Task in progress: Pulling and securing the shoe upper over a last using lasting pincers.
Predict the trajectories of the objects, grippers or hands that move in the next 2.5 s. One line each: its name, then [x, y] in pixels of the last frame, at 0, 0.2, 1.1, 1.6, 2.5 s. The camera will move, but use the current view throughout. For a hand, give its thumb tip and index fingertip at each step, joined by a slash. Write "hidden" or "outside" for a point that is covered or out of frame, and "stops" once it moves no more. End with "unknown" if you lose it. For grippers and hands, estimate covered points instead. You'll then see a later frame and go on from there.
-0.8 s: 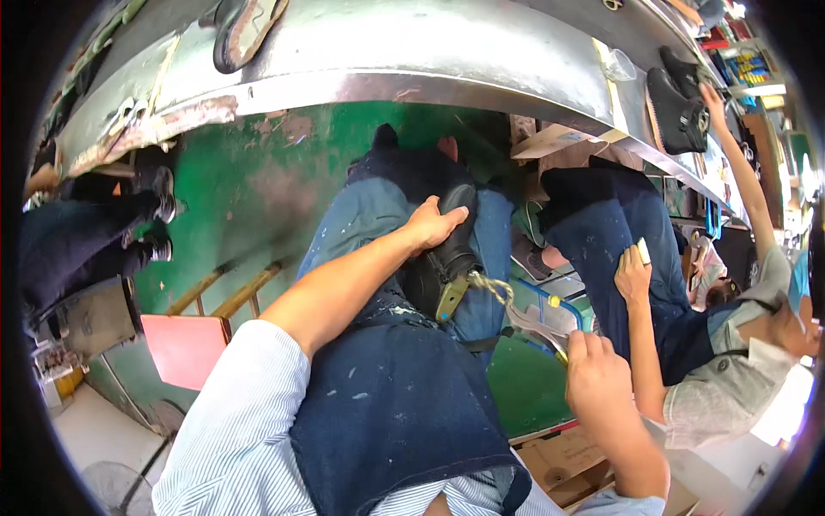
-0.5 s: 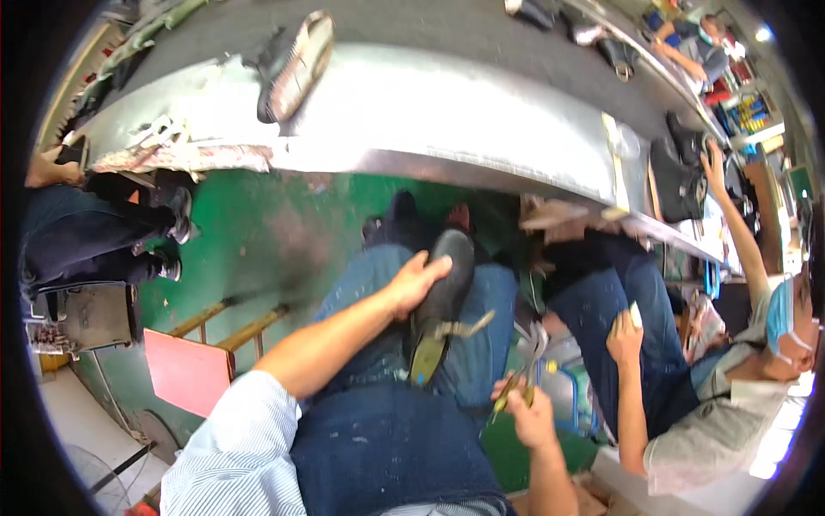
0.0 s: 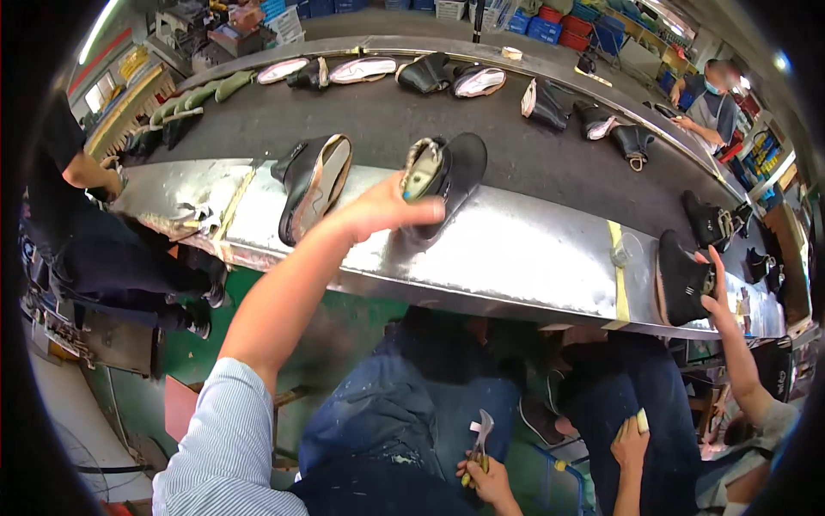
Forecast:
black ankle boot on a last: [445, 181] [447, 161] [457, 136] stops
black boot with exposed pale insole: [313, 184] [313, 184] [310, 194] [312, 293] [382, 421]
yellow-handled lasting pincers: [478, 445] [479, 441] [479, 437] [484, 441] [429, 429]
left hand: [444, 205]/[437, 190] [443, 202]/[420, 178] [353, 150]/[326, 127] [293, 240]/[317, 206] [384, 398]/[392, 365]
right hand: [470, 460]/[464, 458] [467, 459]/[464, 457] [472, 452]/[461, 454] [472, 456]/[468, 452] [426, 460]/[424, 450]

